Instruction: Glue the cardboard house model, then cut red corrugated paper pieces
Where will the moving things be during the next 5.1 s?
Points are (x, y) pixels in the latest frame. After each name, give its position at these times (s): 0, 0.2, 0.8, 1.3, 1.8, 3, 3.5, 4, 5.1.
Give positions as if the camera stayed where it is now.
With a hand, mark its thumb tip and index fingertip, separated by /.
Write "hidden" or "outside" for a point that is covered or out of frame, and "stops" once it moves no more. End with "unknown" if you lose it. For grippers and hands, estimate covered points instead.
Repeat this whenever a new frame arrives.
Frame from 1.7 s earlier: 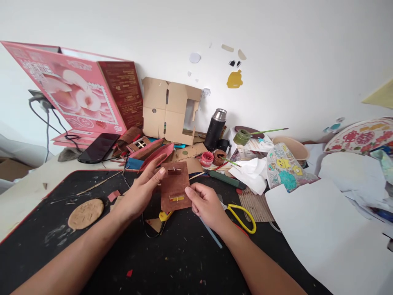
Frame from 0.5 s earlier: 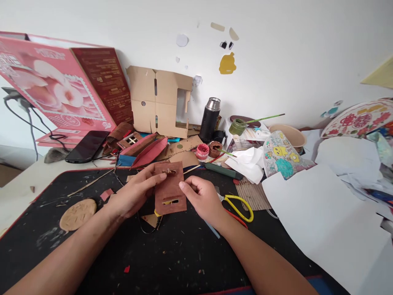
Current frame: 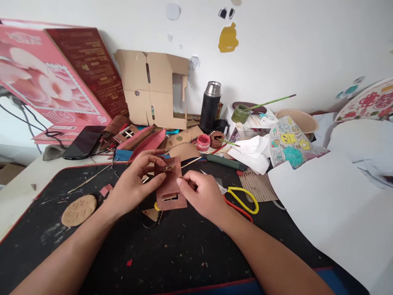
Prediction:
left hand: (168, 172)/(164, 167) (169, 173)/(166, 170) (169, 174)/(166, 174) (168, 175)/(165, 175) (168, 175)/(165, 175) (167, 176)/(166, 177) (168, 176)/(166, 177) (166, 176)/(166, 176) (164, 169)/(166, 168)

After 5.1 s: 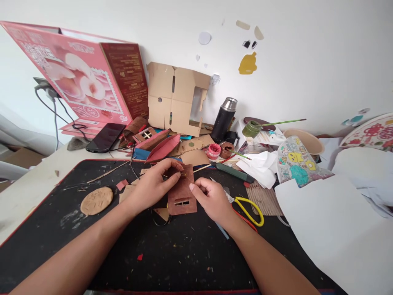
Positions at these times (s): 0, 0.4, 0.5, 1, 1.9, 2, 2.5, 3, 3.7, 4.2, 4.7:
brown cardboard wall panel with windows: (182, 190) (181, 190) (181, 190) (183, 181) (181, 182) (181, 182) (180, 183) (183, 182) (187, 183) (186, 183) (184, 186)
left hand: (181, 172)/(182, 171) (182, 172)/(182, 171) (182, 171)/(182, 169) (179, 162)/(180, 157) (185, 181)/(182, 163) (185, 179)/(182, 162) (185, 177)/(181, 162) (181, 166)/(182, 156) (185, 174)/(190, 165) (186, 176)/(189, 163) (187, 181)/(190, 163)
right hand: (190, 185)/(195, 196) (190, 186)/(195, 196) (190, 185)/(194, 196) (193, 183)/(195, 192) (191, 188)/(190, 195) (191, 188)/(190, 195) (189, 188)/(189, 197) (193, 180)/(196, 191) (198, 174)/(202, 188) stops

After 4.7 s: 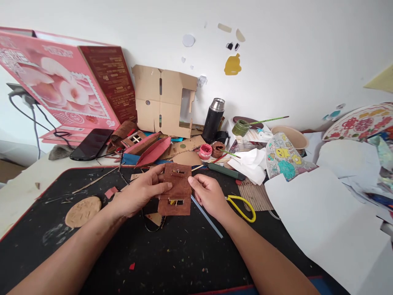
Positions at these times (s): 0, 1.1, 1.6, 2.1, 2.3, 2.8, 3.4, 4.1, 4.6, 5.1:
brown cardboard wall panel with windows: (176, 189) (174, 189) (166, 170) (173, 170) (177, 169) (176, 174) (180, 175) (182, 176) (184, 163) (179, 167)
left hand: (177, 183)/(181, 165) (176, 183)/(179, 168) (162, 165)/(163, 153) (171, 170)/(169, 158) (169, 166)/(169, 159) (161, 162)/(159, 164) (166, 171)/(165, 172) (167, 173)/(166, 175) (161, 167)/(173, 177) (174, 177)/(174, 190)
right hand: (186, 176)/(192, 190) (194, 174)/(200, 189) (190, 179)/(192, 177) (185, 185)/(186, 188) (191, 176)/(194, 187) (193, 175)/(195, 185) (201, 170)/(204, 180) (201, 170)/(206, 183) (206, 164)/(212, 178) (195, 172)/(199, 185)

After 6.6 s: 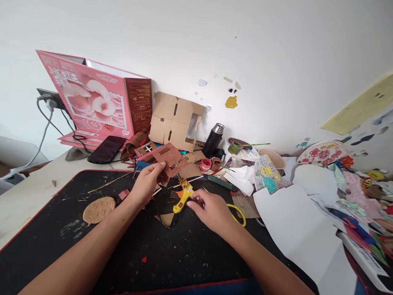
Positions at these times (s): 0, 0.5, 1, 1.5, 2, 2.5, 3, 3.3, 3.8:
brown cardboard wall panel with windows: (170, 160) (170, 161) (173, 163) (178, 168) (184, 177) (180, 168) (175, 163) (170, 159) (167, 159)
yellow hot glue gun: (185, 195) (184, 194) (189, 197) (189, 195) (192, 197) (184, 190) (187, 177) (186, 171) (188, 167)
left hand: (170, 162)/(167, 172) (171, 163)/(168, 174) (172, 165)/(170, 176) (176, 170)/(174, 175) (178, 177)/(187, 175) (173, 169)/(184, 168) (169, 165)/(178, 159) (165, 162)/(171, 156) (163, 161)/(167, 158)
right hand: (189, 202)/(191, 199) (168, 218)/(174, 205) (173, 219)/(179, 210) (176, 212)/(179, 207) (183, 197)/(182, 194) (182, 186)/(179, 191) (181, 178)/(186, 180) (181, 175)/(188, 178) (183, 171)/(191, 179)

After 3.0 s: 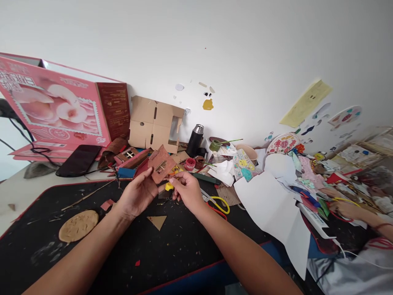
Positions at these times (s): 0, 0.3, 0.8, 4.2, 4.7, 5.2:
brown cardboard wall panel with windows: (161, 164) (155, 161) (152, 162) hidden (142, 156) (145, 157)
yellow hot glue gun: (174, 176) (172, 170) (173, 166) (185, 170) (186, 170) (179, 183)
left hand: (155, 167)/(163, 161) (150, 165)/(156, 158) (148, 164)/(152, 160) unknown
right hand: (168, 178)/(172, 180) (168, 175)/(174, 177) (170, 171)/(178, 178) (188, 172)/(171, 180) (187, 172)/(172, 181) (184, 184)/(166, 199)

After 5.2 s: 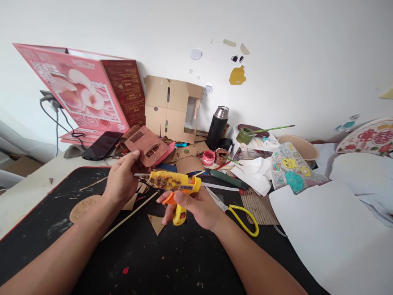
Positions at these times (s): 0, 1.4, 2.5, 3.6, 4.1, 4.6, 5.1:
yellow hot glue gun: (175, 187) (187, 173) (185, 176) (188, 174) (190, 172) stops
right hand: (176, 192)/(158, 205) (180, 177)/(185, 197) (176, 181)/(185, 200) (178, 178)/(186, 196) (181, 176)/(189, 195) (180, 176)/(189, 195) (183, 174)/(191, 195)

